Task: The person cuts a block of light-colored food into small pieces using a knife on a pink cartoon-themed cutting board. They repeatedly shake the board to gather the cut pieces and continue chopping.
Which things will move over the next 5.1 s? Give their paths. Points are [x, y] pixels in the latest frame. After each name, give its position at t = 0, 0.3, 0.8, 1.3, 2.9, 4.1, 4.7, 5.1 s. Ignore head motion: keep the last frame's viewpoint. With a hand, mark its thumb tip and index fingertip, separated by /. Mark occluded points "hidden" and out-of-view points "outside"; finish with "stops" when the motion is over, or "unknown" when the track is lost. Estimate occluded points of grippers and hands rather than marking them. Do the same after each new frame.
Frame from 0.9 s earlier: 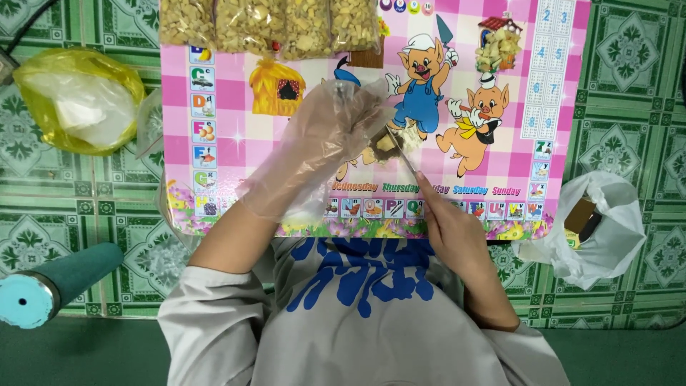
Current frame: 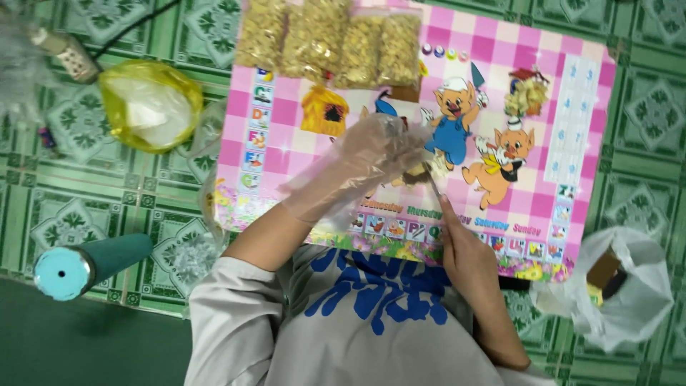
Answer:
knife with yellow handle: [436, 191] [435, 191] [436, 194] [446, 204] [460, 191] [438, 206] stops
left hand: [421, 147]/[418, 141] [415, 149]/[408, 152] [421, 156]/[411, 163] [397, 125]/[427, 146] [431, 157]/[421, 146] [434, 145]/[429, 105] [426, 147]/[424, 109] [426, 144]/[427, 110]
right hand: [448, 233]/[443, 197] [448, 234]/[442, 197] [445, 236]/[440, 199] [446, 229]/[457, 198] [476, 204]/[480, 196] [442, 228]/[450, 215] stops

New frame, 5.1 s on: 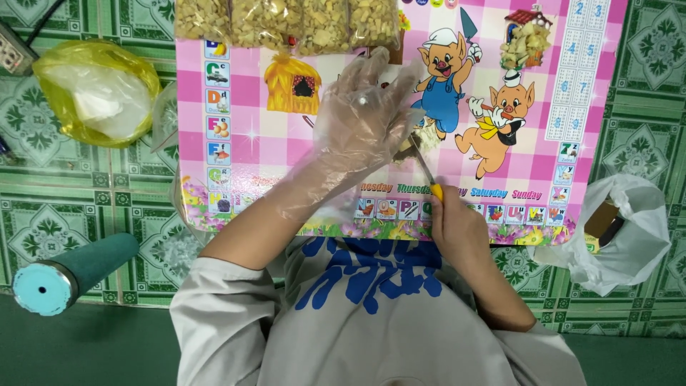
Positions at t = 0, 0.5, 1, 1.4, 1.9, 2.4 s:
knife with yellow handle: [428, 173] [426, 173] [431, 179] [430, 176] [438, 182] [476, 198]
left hand: [413, 107]/[412, 64] [416, 109]/[416, 73] [414, 126]/[437, 103] [410, 161]/[417, 159] [405, 152]/[414, 146] [402, 158]/[408, 151]
right hand: [434, 198]/[442, 182] [432, 197]/[444, 185] [432, 196]/[441, 186] [433, 198]/[442, 189] [447, 211]/[454, 205] [497, 237]/[499, 225]

